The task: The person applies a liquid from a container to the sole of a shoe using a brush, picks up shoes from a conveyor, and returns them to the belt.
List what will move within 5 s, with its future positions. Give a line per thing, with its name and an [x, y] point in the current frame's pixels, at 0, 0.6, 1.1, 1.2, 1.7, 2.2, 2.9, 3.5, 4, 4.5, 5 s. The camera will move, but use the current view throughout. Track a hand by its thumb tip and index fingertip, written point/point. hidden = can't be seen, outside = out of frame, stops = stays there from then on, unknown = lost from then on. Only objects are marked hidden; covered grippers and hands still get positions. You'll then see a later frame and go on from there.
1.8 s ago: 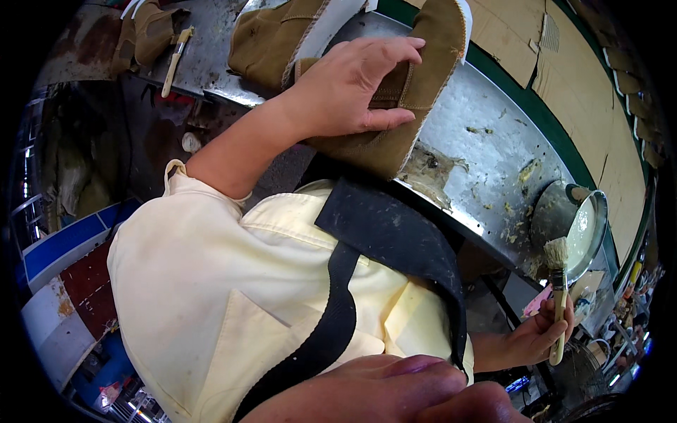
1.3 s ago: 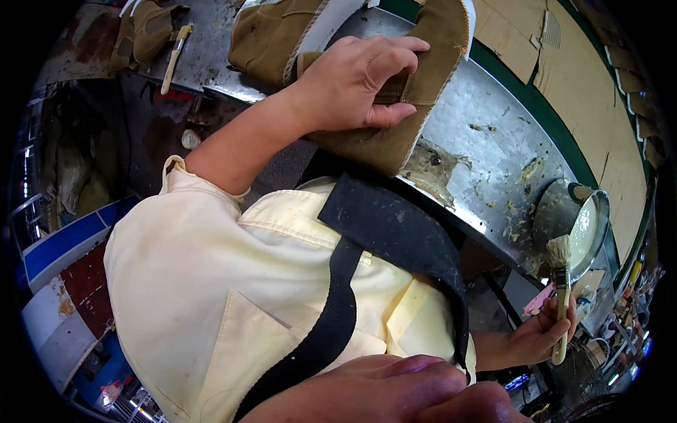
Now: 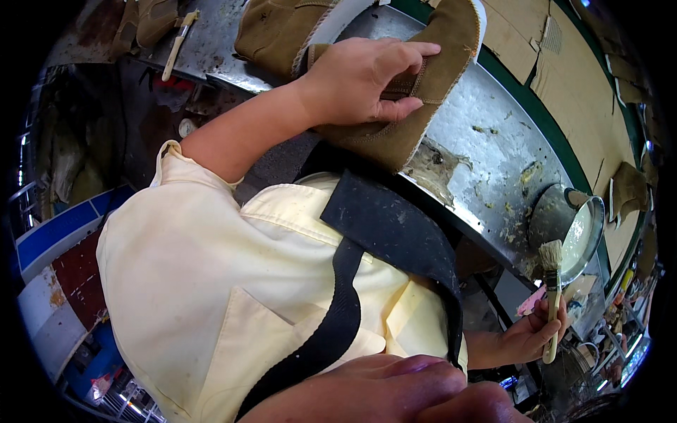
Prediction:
brown suede boot with white sole: [423, 89] [418, 84] [422, 85] [420, 86] [418, 84] [423, 83] [393, 82] [452, 69] [512, 164] [521, 202] [514, 208]
wooden-handled glue brush: [553, 292] [552, 293] [552, 294] [551, 293] [553, 293] [552, 296] [571, 305] [575, 263] [576, 274] [623, 277] [596, 303]
left hand: [410, 99]/[410, 69] [417, 97]/[418, 38] [417, 95]/[432, 54] [416, 96]/[433, 54] [413, 95]/[429, 50] [413, 93]/[428, 50] [455, 53]/[431, 33] outside/[489, 6] [540, 117]/[531, 127] [531, 191]/[537, 168] [517, 209]/[539, 178]
right hand: [559, 329]/[564, 304] [557, 329]/[561, 304] [558, 330]/[561, 306] [558, 330]/[562, 305] [559, 329]/[564, 305] [559, 330]/[563, 306] [568, 334]/[572, 315] [589, 268]/[582, 261] [593, 288]/[586, 278] [639, 322]/[634, 289] [623, 330]/[617, 309]

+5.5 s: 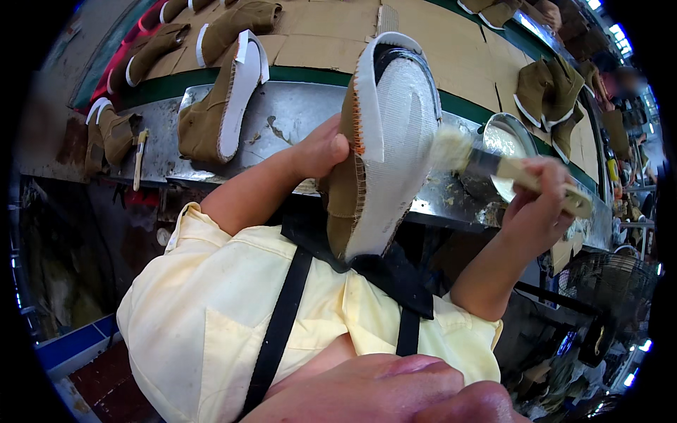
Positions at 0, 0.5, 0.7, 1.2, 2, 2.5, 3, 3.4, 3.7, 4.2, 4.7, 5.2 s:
brown suede boot with white sole: [379, 153] [376, 154] [372, 153] [359, 157] [360, 159] [383, 163] [382, 161] [380, 160] [382, 160] [377, 162] [376, 162] [378, 168]
wooden-handled glue brush: [506, 169] [457, 179] [524, 172] [446, 79] [556, 175] [530, 184] [522, 186] [534, 197] [528, 192] [484, 202] [479, 176] [485, 168]
left hand: [336, 141]/[395, 119] [339, 124]/[396, 122] [329, 92]/[398, 103] [309, 118]/[385, 107] [333, 122]/[383, 118] [369, 119]/[400, 124] [377, 118]/[404, 128] [383, 124]/[406, 127] [387, 123]/[410, 127] [384, 124]/[410, 129] [377, 123]/[406, 126] [384, 136]/[412, 138]
right hand: [555, 162]/[534, 161] [513, 173]/[490, 172] [573, 167]/[548, 161] [413, 74]/[410, 79] [585, 157]/[562, 153] [544, 166]/[534, 175] [537, 172]/[528, 181] [556, 187]/[543, 193] [567, 212]/[549, 205] [516, 218]/[503, 207] [504, 196]/[496, 184] [505, 177]/[503, 170]

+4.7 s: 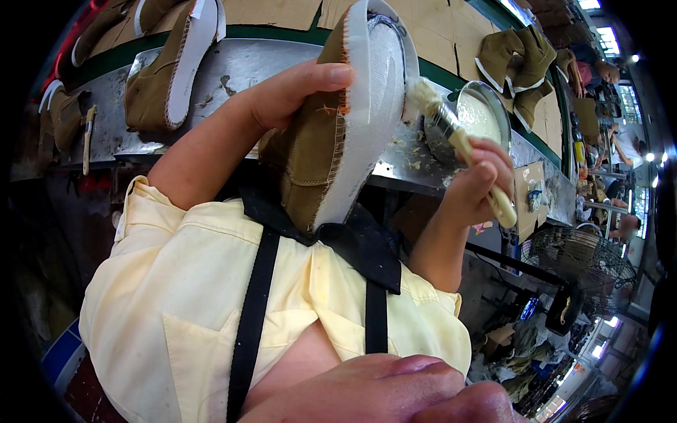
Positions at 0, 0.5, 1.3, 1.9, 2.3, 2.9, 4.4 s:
brown suede boot with white sole: [345, 122] [348, 129] [347, 140] [351, 137] [347, 117] [334, 108] [319, 109]
wooden-handled glue brush: [460, 143] [469, 135] [467, 59] [478, 158] [495, 100] [515, 107] [361, 175]
left hand: [352, 77]/[379, 84] [360, 92]/[385, 98] [355, 95]/[391, 109] [351, 127]/[371, 109] [302, 82]/[361, 84] [268, 71]/[352, 67] [245, 93]/[329, 76]
right hand: [489, 167]/[477, 153] [492, 148]/[488, 139] [491, 64]/[487, 60] [507, 146]/[498, 151] [527, 134]/[515, 114] [557, 141]/[535, 116] [374, 205]/[376, 199]

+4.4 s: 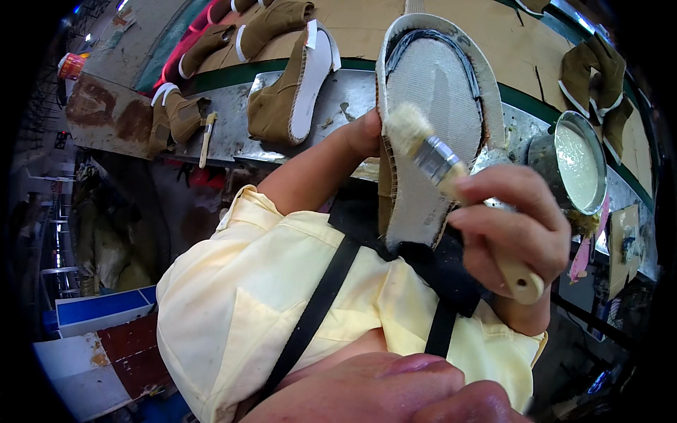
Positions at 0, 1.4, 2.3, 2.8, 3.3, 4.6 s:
brown suede boot with white sole: [428, 135] hidden outside [377, 13] [370, 13] [370, 13]
brown suede boot with white sole: [293, 90] [293, 90] [293, 90] [293, 90] [293, 90] [339, 75]
wooden-handled glue brush: [457, 185] [450, 206] [578, 193] [573, 170] [591, 188] [602, 180]
right hand: [468, 216]/[469, 206] [460, 248]/[464, 240] [584, 216]/[586, 208] [581, 182]/[580, 172] [596, 203]/[598, 191] [619, 182]/[610, 183]

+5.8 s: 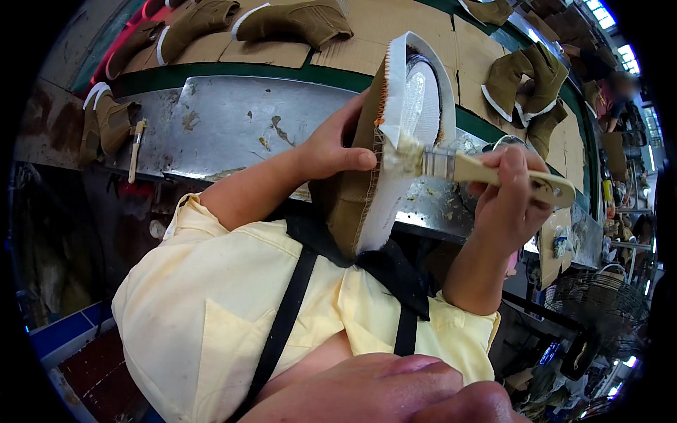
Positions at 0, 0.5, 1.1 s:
wooden-handled glue brush: [468, 169] [485, 173] [470, 204]
left hand: [374, 164]/[389, 89] [356, 179]/[385, 100] [331, 89]/[406, 105]
right hand: [520, 147]/[499, 149] [528, 166]/[508, 169] [477, 228]/[476, 215]

